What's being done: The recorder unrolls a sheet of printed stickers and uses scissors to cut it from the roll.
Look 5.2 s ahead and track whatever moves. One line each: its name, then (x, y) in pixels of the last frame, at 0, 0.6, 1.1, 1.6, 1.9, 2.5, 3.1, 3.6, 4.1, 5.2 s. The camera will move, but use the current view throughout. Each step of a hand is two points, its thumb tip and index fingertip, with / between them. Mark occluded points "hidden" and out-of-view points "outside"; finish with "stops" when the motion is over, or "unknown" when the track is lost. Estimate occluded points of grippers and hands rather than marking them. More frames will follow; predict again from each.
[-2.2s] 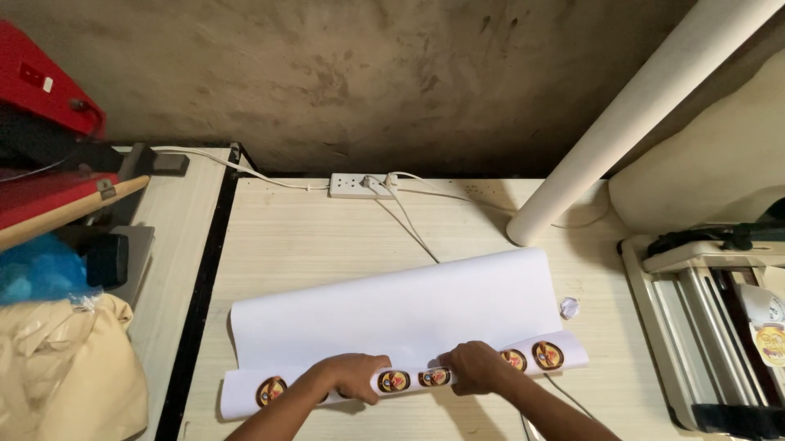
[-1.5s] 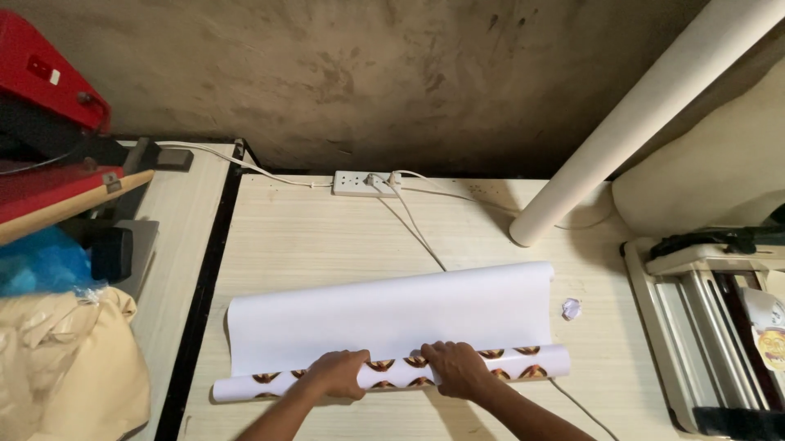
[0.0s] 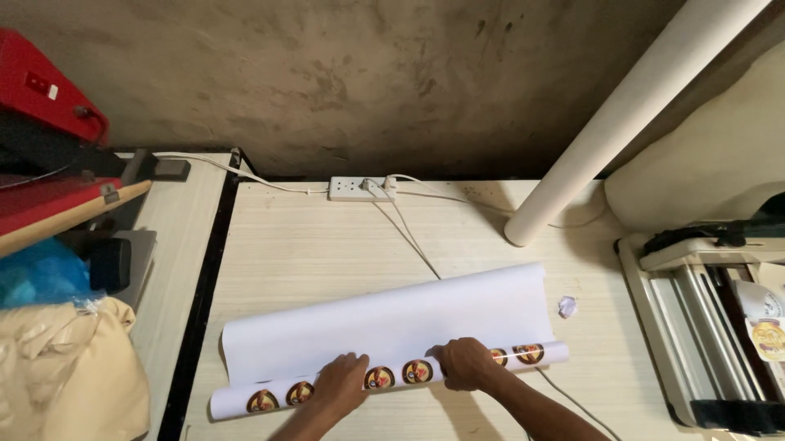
white printed sticker sheet: (390, 339) (391, 339) (397, 340) (406, 336) (405, 336) (400, 344) (405, 338) (405, 338) (404, 351) (406, 346)
left hand: (363, 393)/(361, 370) (356, 389)/(358, 372) (360, 343)/(361, 303) (370, 350)/(365, 322) (365, 341)/(360, 312) (364, 348)/(359, 316) (375, 338)/(364, 305) (375, 356)/(370, 315) (379, 355)/(366, 316) (369, 361)/(361, 321)
right hand: (448, 371)/(435, 357) (447, 345)/(445, 330) (465, 314)/(461, 302) (466, 328)/(461, 299) (468, 333)/(464, 302) (470, 341)/(472, 309) (464, 339)/(476, 305) (472, 338)/(472, 301) (469, 362)/(469, 322) (460, 350)/(459, 301)

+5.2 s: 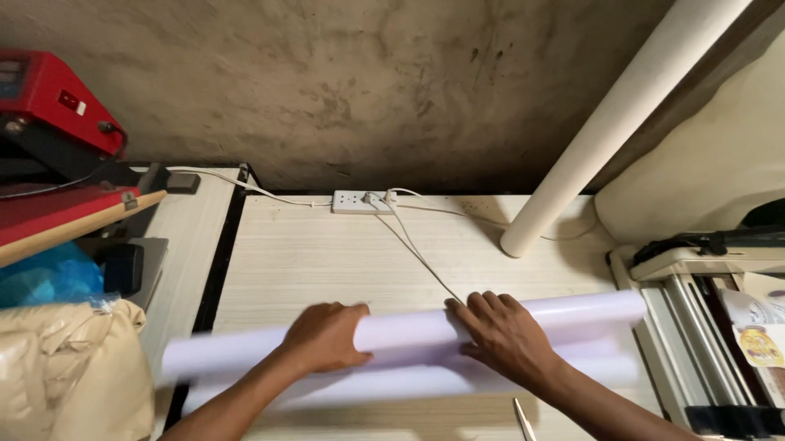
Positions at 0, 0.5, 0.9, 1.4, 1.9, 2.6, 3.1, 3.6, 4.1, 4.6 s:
white printed sticker sheet: (405, 348) (403, 351) (409, 344) (399, 345) (411, 351) (426, 340) (426, 363) (398, 364) (345, 353) (349, 337)
left hand: (369, 361)/(362, 324) (361, 368)/(361, 325) (361, 361)/(351, 327) (352, 370)/(345, 333) (348, 378)/(344, 336) (265, 376)/(265, 336) (263, 413)/(269, 385) (285, 402)/(293, 370) (293, 368)/(290, 342) (311, 361)/(312, 340)
right hand: (457, 352)/(456, 305) (468, 342)/(467, 311) (468, 350)/(468, 319) (468, 341)/(464, 305) (481, 354)/(476, 331) (508, 336)/(497, 318) (497, 362)/(483, 324) (504, 347)/(492, 326) (508, 341)/(502, 330) (509, 320)/(506, 304)

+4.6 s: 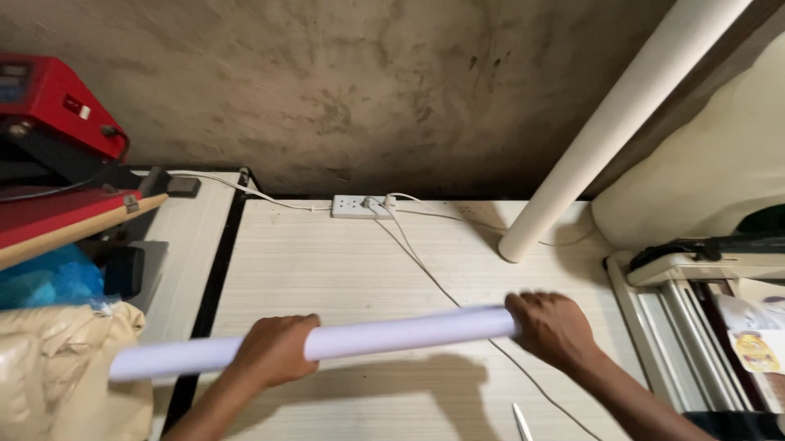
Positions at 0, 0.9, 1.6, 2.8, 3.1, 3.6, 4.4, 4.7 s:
white printed sticker sheet: (350, 339) (347, 338) (383, 337) (401, 327) (405, 338) (406, 336) (409, 314) (415, 313)
left hand: (311, 363)/(313, 342) (318, 347)/(320, 316) (359, 354)/(364, 315) (244, 358)/(249, 339) (240, 378)/(245, 352) (313, 353)/(318, 328) (399, 318)/(402, 301) (406, 311)/(406, 303)
right hand: (509, 324)/(506, 308) (583, 278)/(528, 299) (492, 338)/(490, 325) (568, 319)/(571, 302) (564, 315)/(561, 294) (503, 331)/(498, 319) (455, 342)/(453, 322) (448, 335)/(450, 315)

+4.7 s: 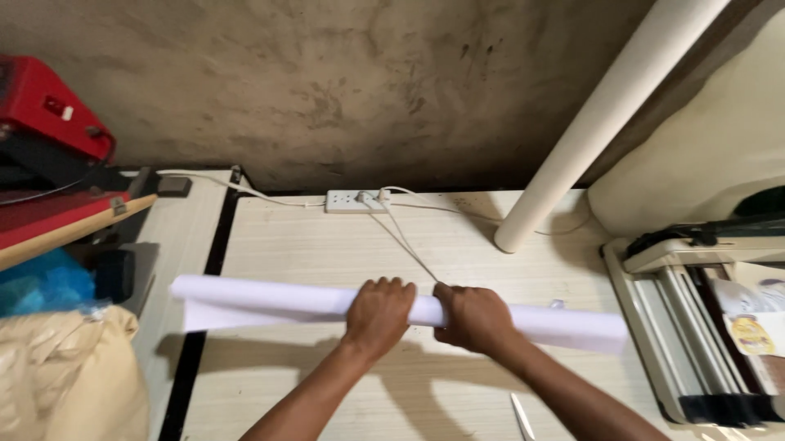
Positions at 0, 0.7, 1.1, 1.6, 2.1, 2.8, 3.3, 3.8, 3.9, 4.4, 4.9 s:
white printed sticker sheet: (410, 311) (422, 325) (413, 352) (419, 257) (408, 236) (389, 261) (378, 296) (323, 254) (358, 239) (392, 265) (379, 303)
left hand: (400, 309)/(400, 301) (405, 336)/(409, 317) (406, 383)/(408, 347) (411, 318)/(379, 269) (379, 296)/(411, 280) (297, 307)/(325, 299) (265, 342)/(286, 326) (253, 392)/(264, 367) (243, 406)/(252, 380) (175, 409)/(177, 380) (212, 338)/(179, 339)
right hand: (444, 333)/(445, 312) (439, 332)/(441, 316) (435, 341)/(434, 327) (394, 297)/(416, 289) (416, 265)/(415, 233) (445, 258)/(438, 227) (446, 249)/(447, 212) (274, 135)/(251, 53) (380, 79)/outside (599, 199)/(594, 175) (527, 266)/(535, 260)

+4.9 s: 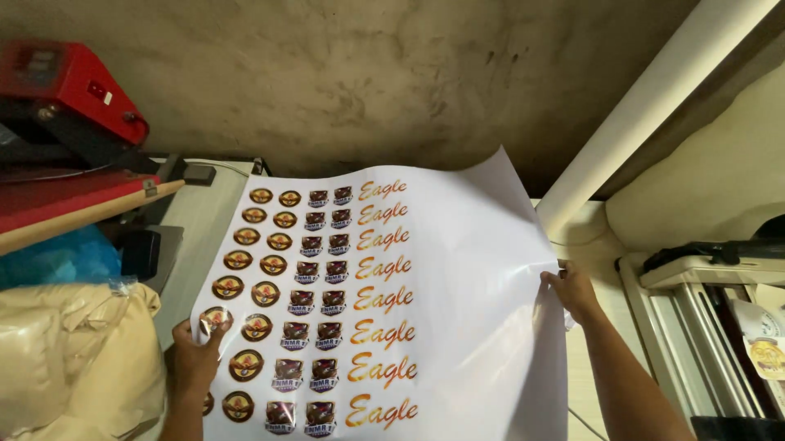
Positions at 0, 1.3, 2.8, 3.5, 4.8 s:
white printed sticker sheet: (392, 300) (374, 300) (383, 289) (381, 290) (381, 298)
left hand: (229, 323)/(197, 322) outside/(416, 416) (422, 435)/(426, 435) (420, 436)/outside outside
right hand: (542, 273)/(550, 268) outside outside outside outside

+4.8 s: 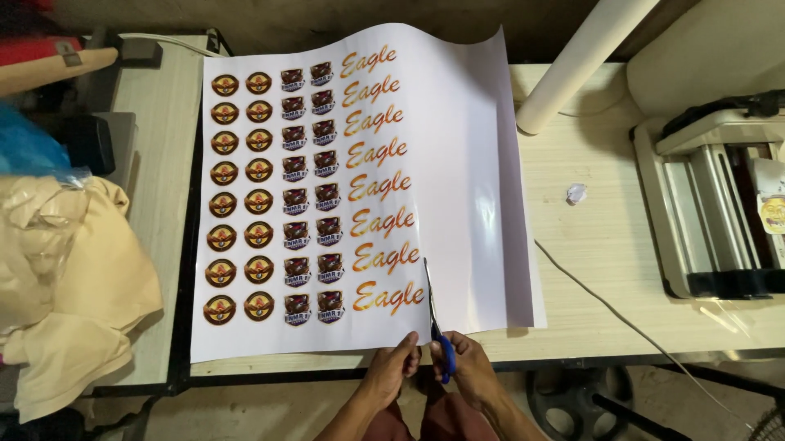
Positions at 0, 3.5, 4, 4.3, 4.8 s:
white printed sticker sheet: (368, 191) hidden hidden hidden (362, 210)
blue-handled scissors: (438, 328) (416, 219) (414, 195) stops
right hand: (432, 342)/(433, 348) (411, 226)/(408, 236) (408, 201)/(403, 212) stops

